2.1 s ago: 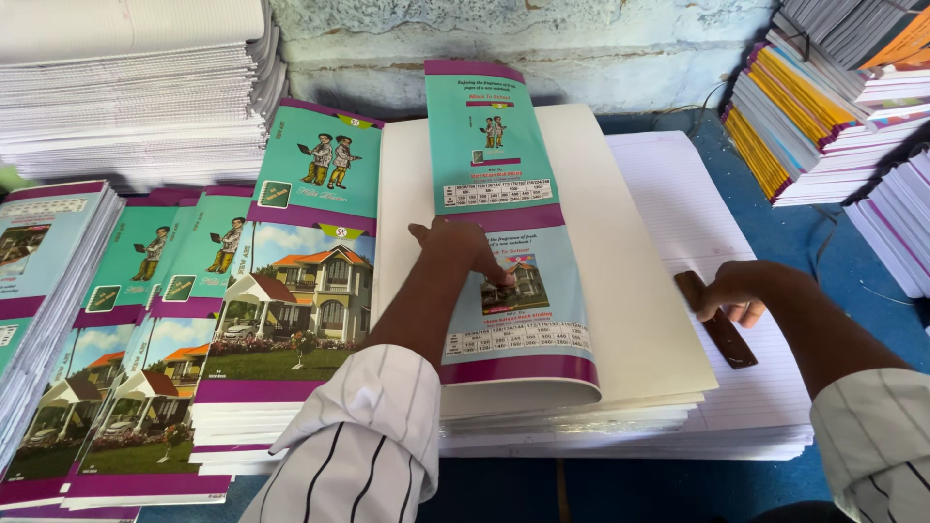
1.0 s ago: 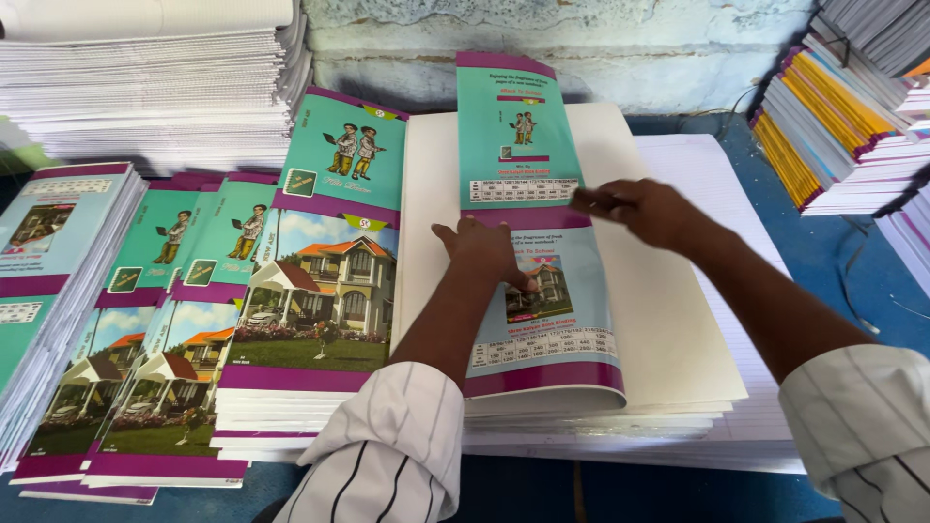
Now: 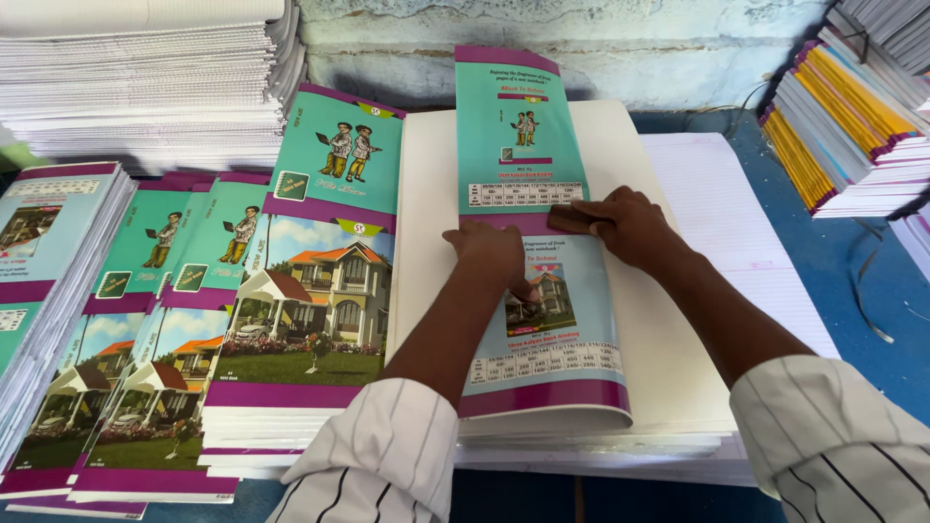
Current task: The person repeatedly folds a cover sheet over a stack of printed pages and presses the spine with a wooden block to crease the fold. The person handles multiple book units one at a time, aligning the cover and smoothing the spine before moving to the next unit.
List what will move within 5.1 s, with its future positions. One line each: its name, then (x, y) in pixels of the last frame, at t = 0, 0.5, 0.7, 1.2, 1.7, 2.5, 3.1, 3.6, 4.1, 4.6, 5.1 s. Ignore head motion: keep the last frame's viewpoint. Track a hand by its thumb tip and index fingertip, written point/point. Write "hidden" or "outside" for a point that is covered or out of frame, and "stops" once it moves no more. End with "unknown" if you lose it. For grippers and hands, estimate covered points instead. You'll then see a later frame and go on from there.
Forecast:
dark wooden block: (578, 219) (571, 181) (571, 168) (564, 138) (562, 115) (561, 118) (570, 157) (576, 196) (584, 248) (588, 271) (595, 255)
left hand: (534, 303)/(500, 244) (534, 305)/(499, 240) (534, 306)/(496, 236) (537, 309)/(498, 235) (538, 311)/(498, 235) (537, 315)/(498, 234) (534, 305)/(497, 232) (536, 303)/(497, 232) (534, 302)/(496, 231) (535, 304)/(496, 230) (535, 285)/(518, 250)
right hand: (596, 228)/(576, 204) (587, 191)/(568, 168) (582, 179)/(570, 155) (575, 147)/(568, 123) (568, 125)/(567, 102) (566, 128)/(568, 105) (577, 169)/(573, 145) (588, 207)/(579, 182) (597, 260)/(584, 231) (602, 281)/(587, 253) (606, 269)/(600, 240)

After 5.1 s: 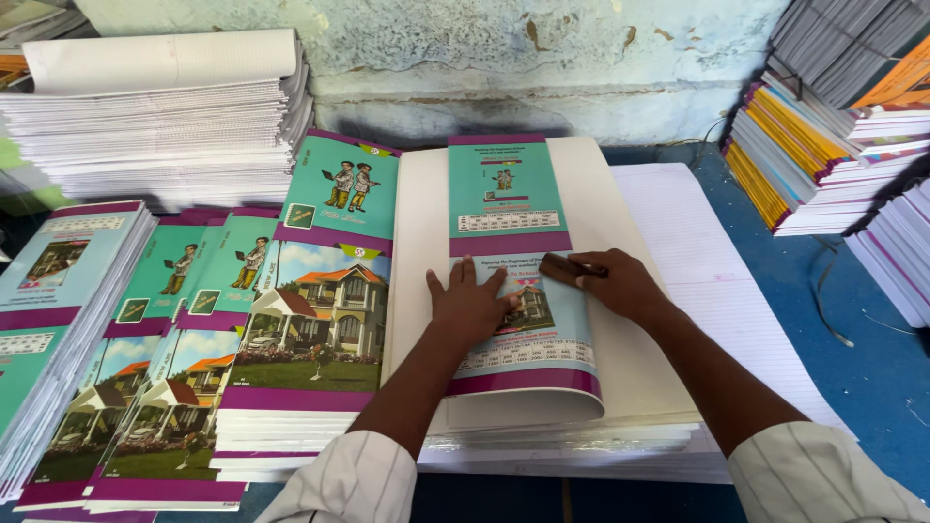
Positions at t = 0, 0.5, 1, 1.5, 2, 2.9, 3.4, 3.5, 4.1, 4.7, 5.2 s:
dark wooden block: (570, 270) (575, 249) (562, 261) (566, 281) (572, 300) (580, 350) (585, 374) (586, 376) (624, 335) (707, 354) (682, 325)
left hand: (516, 298)/(501, 268) (517, 283)/(499, 254) (512, 280)/(498, 251) (514, 279)/(498, 252) (514, 277)/(498, 251) (512, 276)/(496, 250) (513, 275)/(497, 249) (513, 275)/(496, 249) (511, 275)/(497, 249) (500, 290)/(489, 260) (573, 329)/(515, 288)
right hand: (579, 282)/(574, 257) (584, 260)/(579, 234) (571, 268)/(565, 247) (577, 290)/(566, 268) (582, 310)/(570, 287) (587, 357)/(570, 333) (600, 384)/(578, 362) (600, 387)/(578, 363) (631, 344)/(618, 319) (705, 339)/(708, 320) (682, 310)/(682, 307)

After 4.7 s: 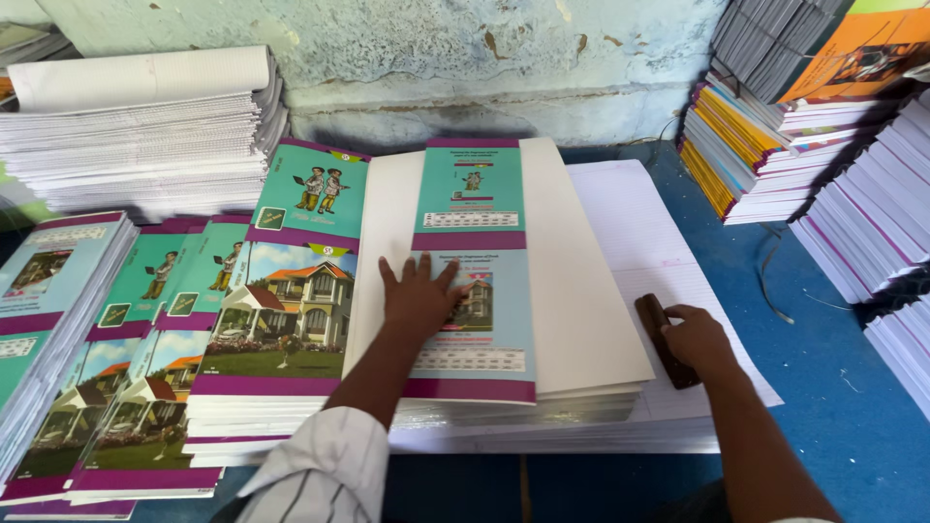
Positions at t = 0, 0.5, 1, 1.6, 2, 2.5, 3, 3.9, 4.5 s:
teal and purple cover sheet, white inside: (469, 248) (466, 255) (430, 255) (347, 250) (298, 247) (294, 263) stops
teal and purple cover sheet, white inside: (564, 261) (564, 261) (564, 261) (564, 261) (564, 261) (564, 261) (471, 272) (477, 261) (519, 271)
left hand: (465, 287)/(455, 259) (531, 321)/(479, 285) (490, 301)/(466, 307) (348, 237)/(338, 246) (246, 257)/(240, 260) (247, 303)/(233, 289) (382, 321)/(355, 311) (368, 296)/(363, 295) (405, 304)/(392, 288)
right hand: (662, 327)/(666, 310) (632, 299)/(635, 297) (605, 316)/(620, 300) (602, 314)/(619, 306) (603, 314)/(617, 312) (599, 317)/(616, 317) (599, 315)/(629, 286) (625, 294)/(626, 280) (670, 275)/(654, 264)

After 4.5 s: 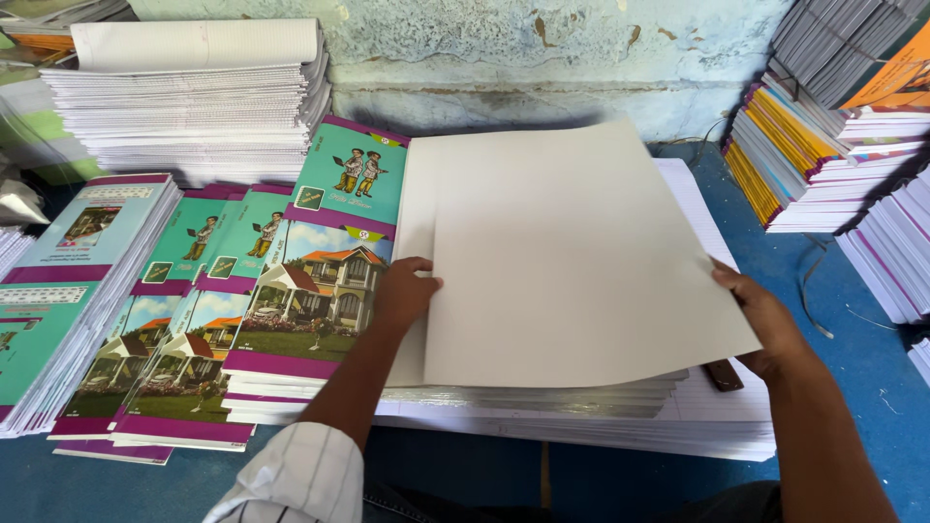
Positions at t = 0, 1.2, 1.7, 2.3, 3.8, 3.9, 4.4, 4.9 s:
teal and purple cover sheet, white inside: (567, 254) (581, 254) (563, 223) (540, 226) (530, 237) stops
left hand: (440, 281)/(428, 264) (470, 286)/(465, 282) (490, 261)/(496, 263) (495, 260)/(489, 271) (472, 269)/(460, 261) (468, 268)/(459, 261) (467, 268)/(459, 264) (468, 263)/(469, 249)
right hand: (718, 274)/(700, 263) (606, 278)/(610, 243) (532, 304)/(540, 257) (535, 253)/(541, 225) (527, 252)/(545, 214) (526, 252)/(544, 213) (523, 253)/(543, 216) (522, 259)/(542, 219)

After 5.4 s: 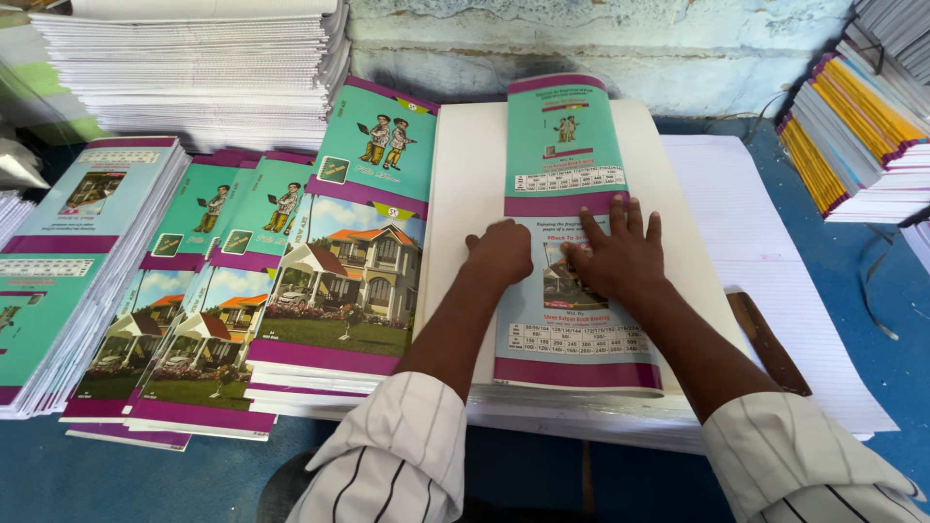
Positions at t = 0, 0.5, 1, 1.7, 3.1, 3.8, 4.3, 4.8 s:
dark wooden block: (767, 343) (767, 343) (767, 343) (767, 343) (634, 282) (625, 203) (616, 152) (614, 114)
left hand: (516, 261)/(518, 251) (550, 289)/(528, 255) (548, 291)/(536, 229) (547, 290)/(551, 236) (544, 282)/(548, 244) (549, 288)/(550, 246) (554, 289)/(548, 246) (557, 285)/(550, 239)
right hand: (566, 247)/(585, 208) (565, 251)/(584, 213) (598, 240)/(604, 217) (762, 349)/(777, 330) (650, 294)/(627, 263) (640, 226)/(631, 197) (629, 179)/(625, 150) (623, 143)/(624, 118)

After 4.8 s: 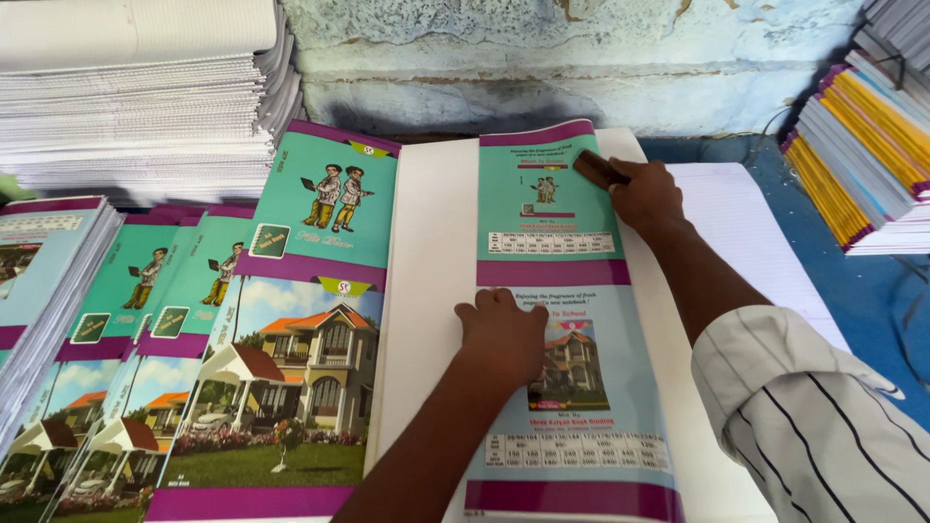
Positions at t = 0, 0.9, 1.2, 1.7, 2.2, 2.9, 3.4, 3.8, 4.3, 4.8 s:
dark wooden block: (600, 171) (596, 147) (599, 184) (611, 255) (627, 337) (652, 477) (661, 513) (739, 383) (775, 401) (772, 387)
left hand: (543, 374)/(533, 313) (541, 378)/(533, 311) (539, 378)/(533, 313) (535, 368)/(534, 313) (533, 368)/(536, 299) (524, 363)/(527, 296) (524, 361)/(525, 298) (525, 365)/(528, 300) (626, 373)/(592, 330) (648, 392)/(606, 306)
right hand: (612, 189)/(612, 159) (607, 166)/(606, 138) (609, 201)/(605, 170) (626, 266)/(616, 231) (645, 344)/(624, 305) (680, 473)/(639, 436) (694, 509)/(649, 473) (755, 402)/(746, 355) (797, 421)/(796, 381) (747, 390)/(748, 370)

